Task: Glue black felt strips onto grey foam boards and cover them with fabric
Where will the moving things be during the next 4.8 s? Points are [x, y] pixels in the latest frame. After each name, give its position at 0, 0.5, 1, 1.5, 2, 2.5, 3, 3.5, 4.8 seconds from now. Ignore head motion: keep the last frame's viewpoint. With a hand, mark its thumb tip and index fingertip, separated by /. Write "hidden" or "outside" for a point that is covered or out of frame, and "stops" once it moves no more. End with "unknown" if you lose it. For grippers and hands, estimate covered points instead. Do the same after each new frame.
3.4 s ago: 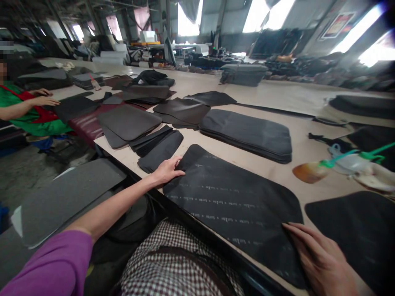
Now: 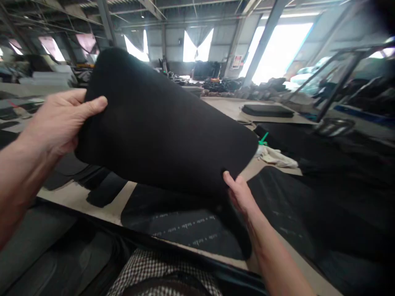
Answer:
black fabric panel: [164, 127] [187, 199] [184, 203] stops
amber glue bottle with green nozzle: [237, 162] [237, 162] [237, 162] [237, 162] [237, 162] [239, 161] [205, 166] [155, 195] [172, 168]
left hand: [108, 103]/[105, 101] [146, 179]/[143, 180] [148, 189]/[144, 177] [148, 190]/[145, 179] [147, 188]/[140, 173] [164, 199]/[169, 184] [175, 222]/[178, 199] [175, 225]/[174, 200] [172, 222]/[174, 199]

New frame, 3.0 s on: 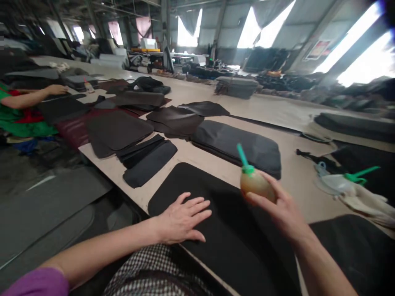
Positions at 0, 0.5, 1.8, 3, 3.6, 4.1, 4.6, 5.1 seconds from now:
amber glue bottle with green nozzle: [257, 186] [185, 197] [209, 173] outside outside [191, 213] [180, 219] [255, 280]
left hand: [205, 240]/[212, 212] [203, 240]/[204, 210] [202, 238]/[206, 210] [199, 233]/[209, 214] [198, 223]/[204, 211] [166, 172]/[174, 175] [163, 176]/[172, 178] [174, 203]/[178, 202]
right hand: [240, 195]/[244, 176] [178, 202]/[184, 184] [205, 175]/[209, 162] outside outside [182, 217]/[194, 202] [169, 223]/[178, 207] [246, 290]/[253, 258]

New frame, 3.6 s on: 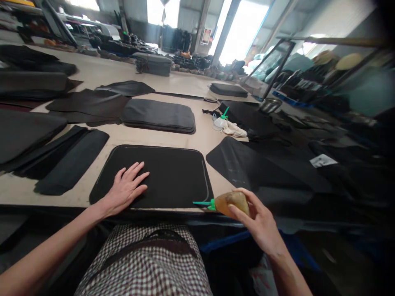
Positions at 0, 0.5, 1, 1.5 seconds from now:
amber glue bottle with green nozzle: [231, 204] [126, 180] [115, 190] [179, 192]
left hand: [144, 185]/[149, 174] [92, 156]/[107, 157] [90, 161]/[106, 161] [117, 181]/[123, 180]
right hand: [232, 206]/[235, 193] [118, 183]/[128, 167] [108, 195]/[114, 178] [173, 197]/[176, 179]

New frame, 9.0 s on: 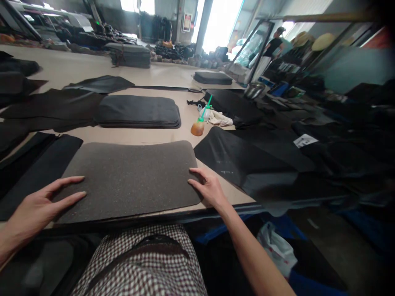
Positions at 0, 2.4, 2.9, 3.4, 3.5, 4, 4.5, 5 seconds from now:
grey foam board: [133, 179] [144, 178] stops

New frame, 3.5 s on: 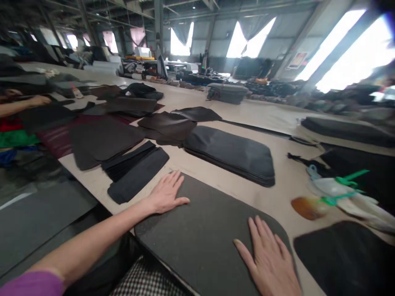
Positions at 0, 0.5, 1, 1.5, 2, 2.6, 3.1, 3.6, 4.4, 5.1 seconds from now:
amber glue bottle with green nozzle: [310, 207] [310, 207] [310, 207] [310, 207] [310, 207] [310, 207] [310, 207] [310, 207] [323, 206] [212, 209]
left hand: [187, 200]/[184, 178] [187, 212]/[189, 188] [186, 212]/[191, 189] [187, 212]/[193, 191] [188, 217]/[197, 197] [189, 216]/[198, 196] [202, 227]/[211, 203] [202, 196]/[205, 178] [197, 216]/[209, 202] [205, 258]/[207, 223]
right hand: [242, 247]/[242, 226] [234, 244]/[248, 220] [252, 242]/[255, 217] [252, 261]/[247, 224] [238, 257]/[226, 224] [257, 248]/[249, 219] [228, 260]/[219, 230] [221, 272]/[213, 241] [331, 205]/[335, 196] [208, 220]/[216, 198]

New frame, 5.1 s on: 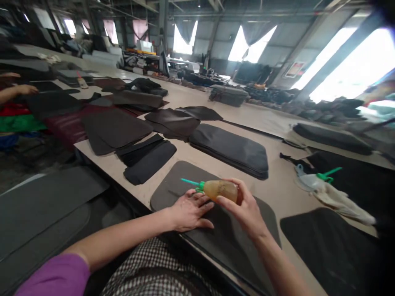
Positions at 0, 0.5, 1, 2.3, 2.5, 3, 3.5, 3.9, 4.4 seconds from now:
amber glue bottle with green nozzle: [221, 192] [189, 191] [184, 187] [209, 165] [217, 169] [278, 200] [345, 236] [195, 209] [214, 222]
left hand: [215, 228]/[215, 204] [211, 222]/[208, 196] [211, 222]/[207, 195] [202, 201]/[202, 182] [201, 202]/[202, 185] [198, 201]/[202, 185] [192, 189]/[195, 183] [168, 191]/[167, 189] [167, 195]/[166, 190]
right hand: [221, 196]/[226, 182] [186, 196]/[190, 177] [178, 189]/[182, 175] [204, 163]/[211, 157] [214, 167]/[221, 161] [276, 198]/[284, 193] [337, 231]/[351, 229] [193, 210]/[199, 198] [208, 227]/[213, 210]

